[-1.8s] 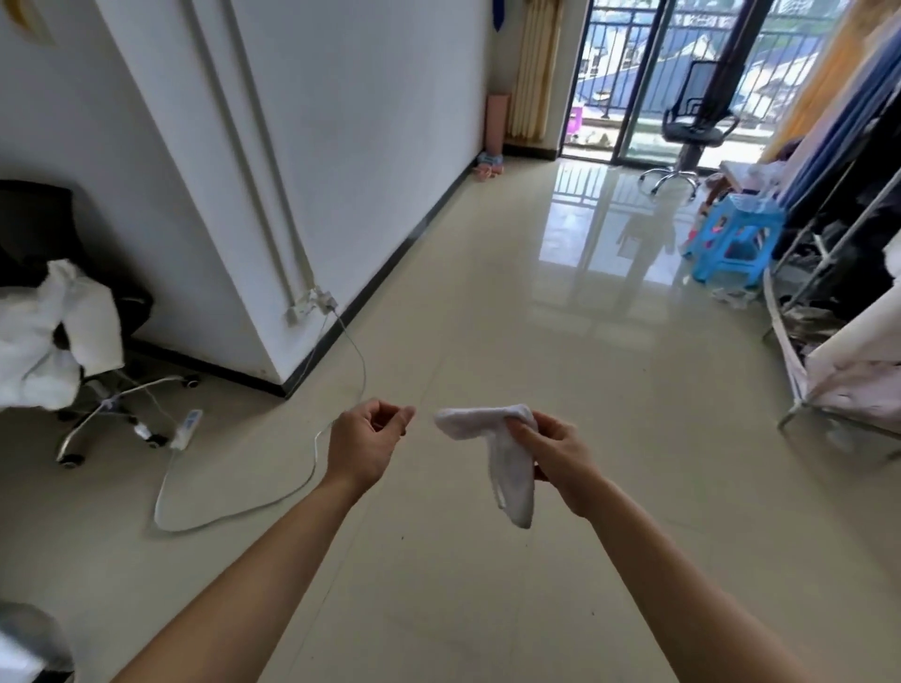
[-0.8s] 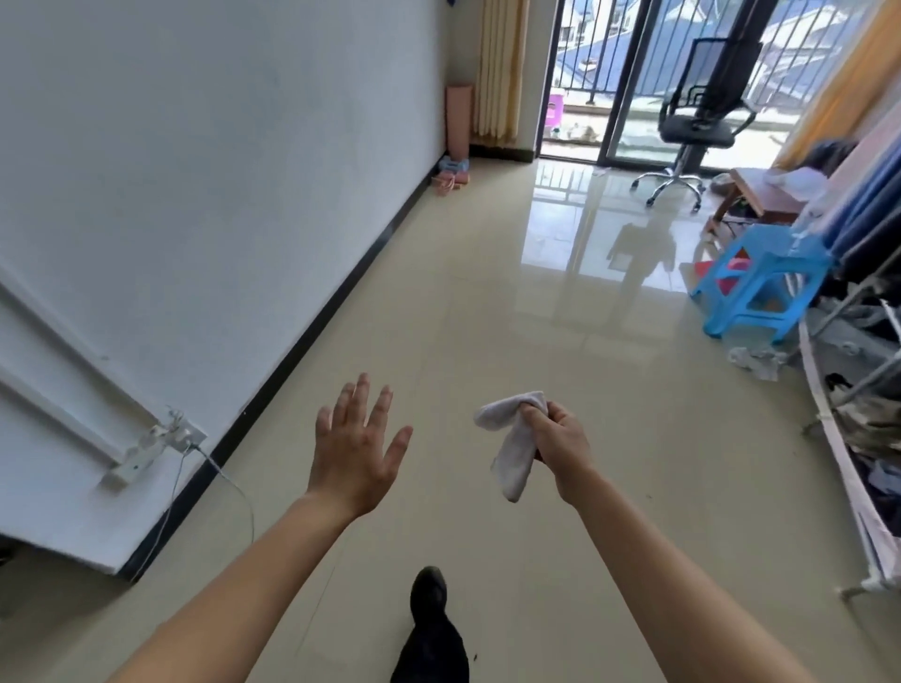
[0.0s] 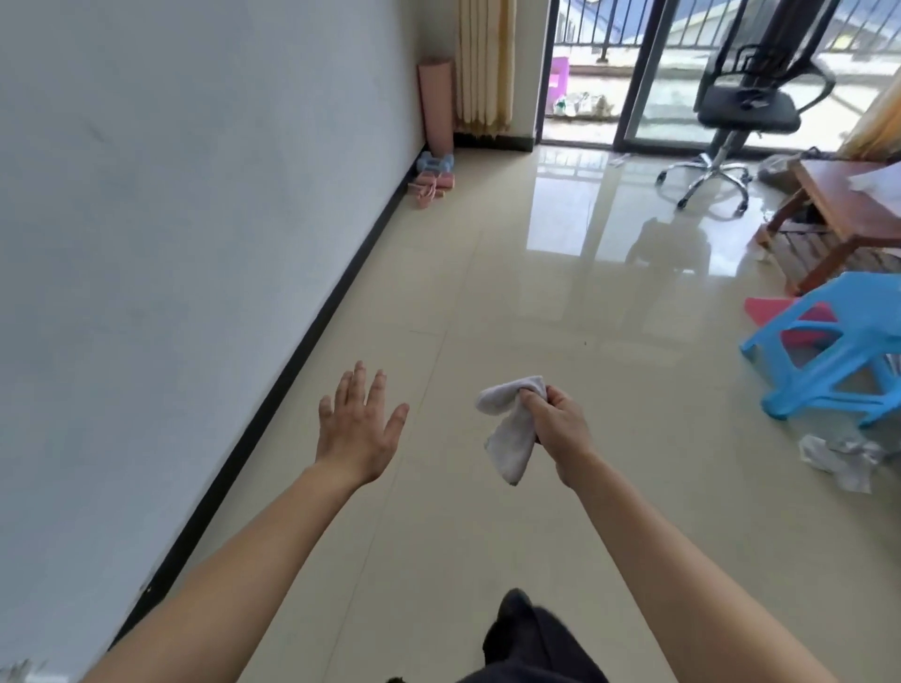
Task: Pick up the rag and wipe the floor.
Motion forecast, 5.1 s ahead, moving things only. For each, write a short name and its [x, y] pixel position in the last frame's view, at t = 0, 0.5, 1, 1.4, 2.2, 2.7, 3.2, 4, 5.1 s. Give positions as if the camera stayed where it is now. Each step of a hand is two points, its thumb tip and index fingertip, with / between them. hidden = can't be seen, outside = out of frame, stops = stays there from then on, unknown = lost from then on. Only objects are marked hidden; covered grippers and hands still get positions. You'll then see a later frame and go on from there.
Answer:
white cloth rag: [512, 420] [484, 250] [439, 169] [400, 204] [394, 293] [392, 323] [375, 311] [350, 356] [369, 329]
left hand: [401, 401]/[377, 367] [405, 262]/[383, 251] [383, 186]/[366, 185] [372, 218]/[357, 226] [383, 338]/[375, 343] [383, 352]/[376, 357] [380, 351]/[365, 357] [362, 381]/[355, 384] [353, 381]/[346, 381]
right hand: [523, 395]/[516, 398] [489, 235]/[483, 236] [440, 157]/[437, 161] [400, 198]/[400, 203] [400, 298]/[393, 294] [388, 333]/[387, 320] [368, 321]/[368, 309] [353, 364]/[343, 364] [372, 339]/[363, 332]

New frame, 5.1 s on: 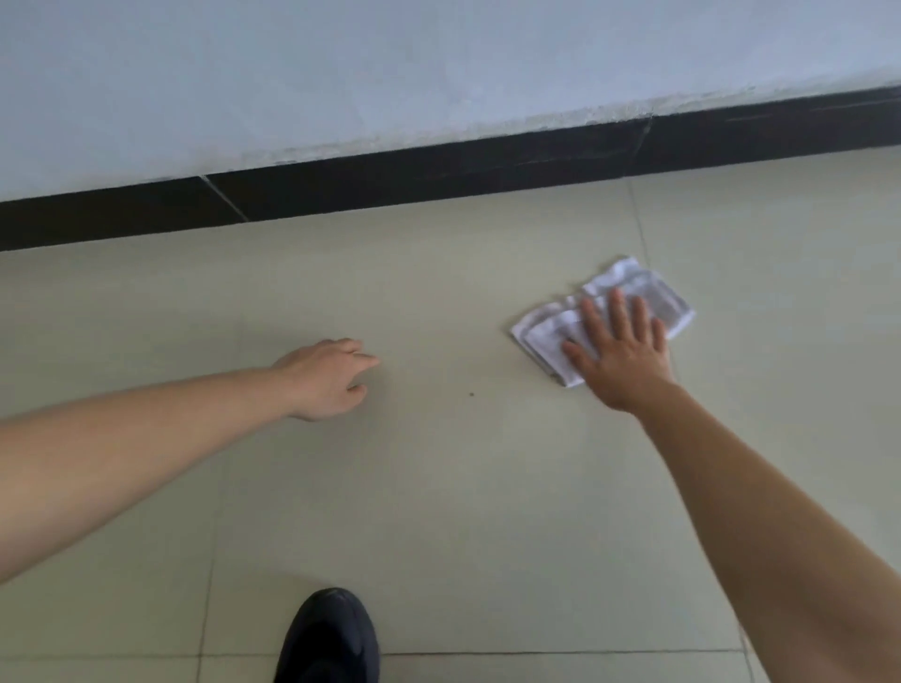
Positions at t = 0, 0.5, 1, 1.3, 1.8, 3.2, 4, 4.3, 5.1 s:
white cloth rag: [602, 320] [315, 344] [397, 254] [263, 399] [632, 335] outside outside outside outside
left hand: [367, 380]/[379, 350] [202, 417]/[203, 389] [191, 421]/[202, 391] [192, 429]/[201, 395] [213, 399]/[205, 369] [626, 359]/[648, 320] [859, 308]/[871, 280] [838, 306]/[820, 307] outside
right hand: [569, 345]/[587, 303] [292, 385]/[298, 348] [361, 274]/[386, 245] [245, 443]/[237, 411] [594, 357]/[616, 324] outside outside outside outside

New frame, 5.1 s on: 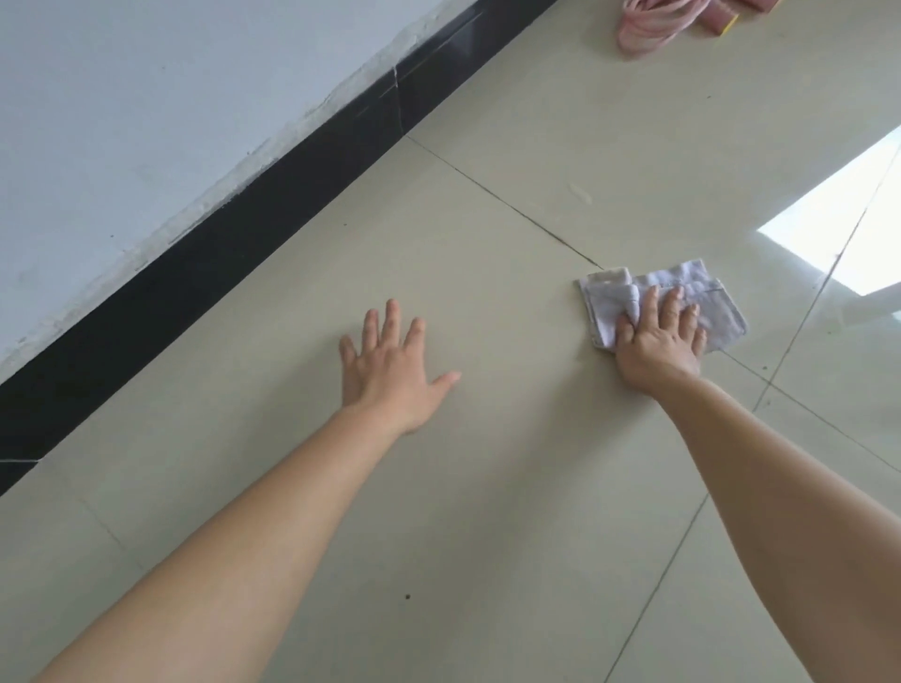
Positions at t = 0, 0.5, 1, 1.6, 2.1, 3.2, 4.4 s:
white cloth rag: [662, 308] [456, 218] [713, 213] [691, 245] [614, 294] [625, 520] outside
left hand: [456, 371]/[415, 311] [497, 391]/[456, 305] [506, 392]/[459, 297] [510, 390]/[465, 292] [432, 321]/[405, 299] [566, 432]/[585, 401] [733, 509]/[708, 402]
right hand: [623, 318]/[652, 290] [436, 245]/[444, 205] [673, 211]/[713, 197] [671, 258]/[693, 228] [580, 313]/[601, 273] [619, 576]/[609, 497] outside

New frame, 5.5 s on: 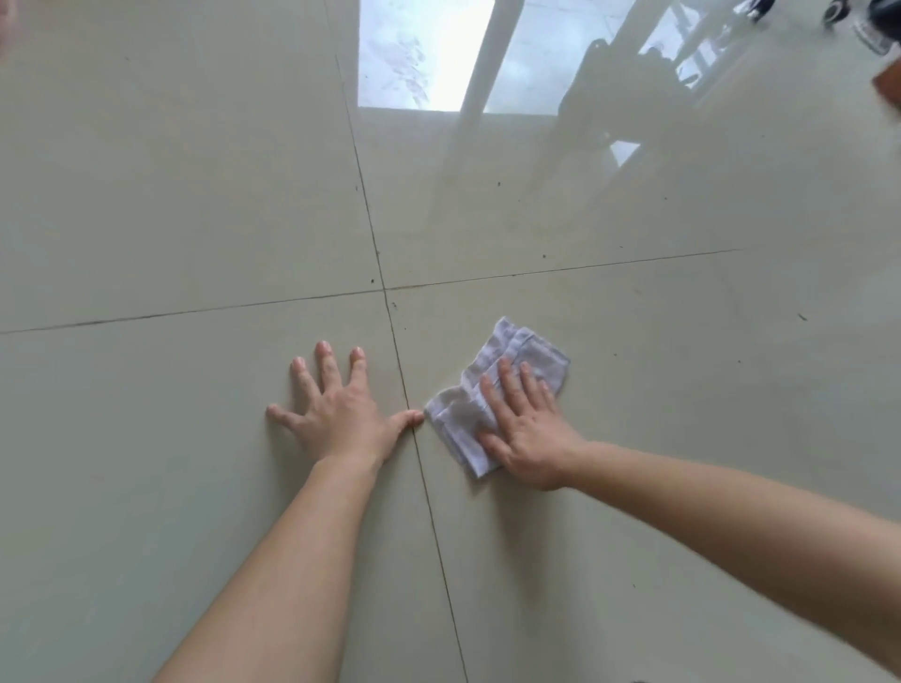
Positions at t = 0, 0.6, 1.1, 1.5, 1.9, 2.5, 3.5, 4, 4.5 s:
white cloth rag: [497, 394] [482, 363] [751, 335] [554, 321] [556, 434] [719, 574] [776, 368] [689, 410] [701, 442]
left hand: [425, 408]/[354, 345] [428, 407]/[355, 339] [531, 470]/[493, 427] [577, 549]/[527, 496] [579, 554]/[529, 500] [580, 554]/[533, 494] outside outside outside
right hand: [481, 428]/[487, 371] [471, 398]/[465, 350] [723, 344]/[738, 322] [537, 356]/[532, 316] [559, 478]/[535, 434] [714, 623]/[694, 557] [761, 392]/[753, 358] [688, 453]/[659, 411] [695, 484]/[666, 442]

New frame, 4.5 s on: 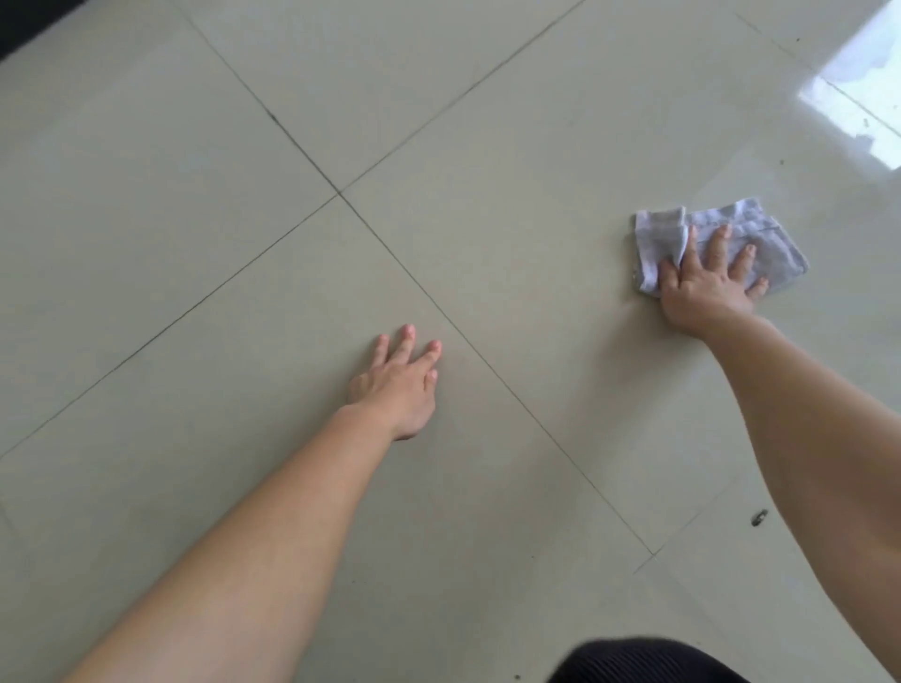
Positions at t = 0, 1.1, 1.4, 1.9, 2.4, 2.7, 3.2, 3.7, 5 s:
white cloth rag: [715, 248] [305, 337] [185, 511] [141, 412] outside [60, 584] outside outside outside
left hand: [431, 367]/[435, 338] [132, 451]/[171, 428] outside outside outside outside outside outside [78, 642]/[114, 581]
right hand: [663, 263]/[687, 232] [285, 374]/[291, 325] [199, 576]/[181, 516] [117, 449]/[140, 392] outside [61, 631]/[51, 567] outside outside outside

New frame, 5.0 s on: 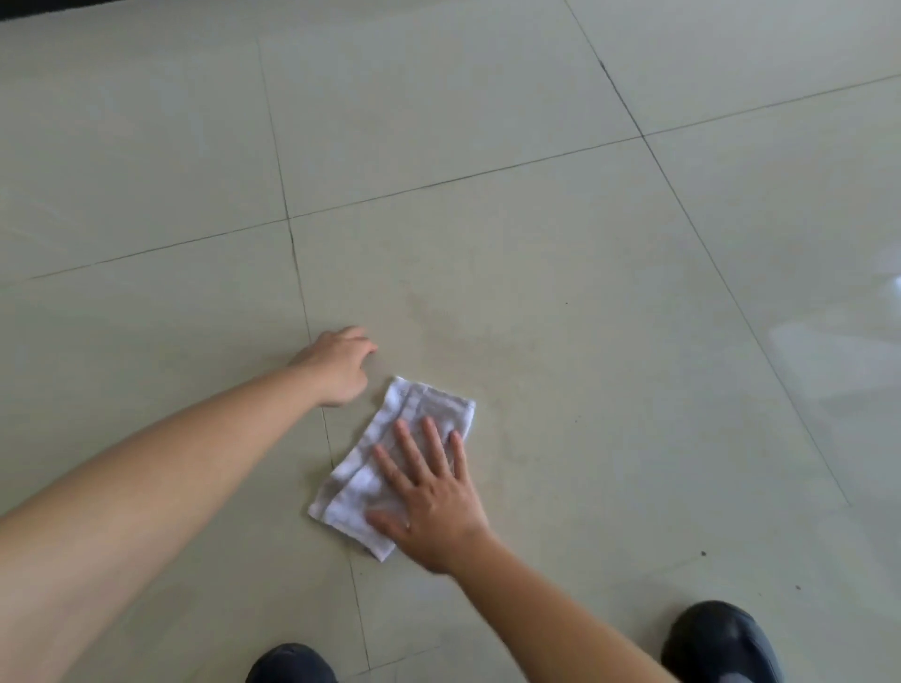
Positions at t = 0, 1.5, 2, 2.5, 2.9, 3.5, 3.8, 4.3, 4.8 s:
white cloth rag: [393, 462] [642, 405] [462, 434] [481, 407] [472, 417] hidden hidden hidden hidden
left hand: [350, 365]/[373, 341] [358, 359]/[377, 344] [358, 381]/[368, 351] [470, 409]/[439, 403] [449, 431]/[434, 411] unknown
right hand: [372, 511]/[377, 443] [590, 408]/[643, 384] [467, 492]/[451, 408] [502, 399]/[524, 387] [500, 410]/[513, 409] unknown

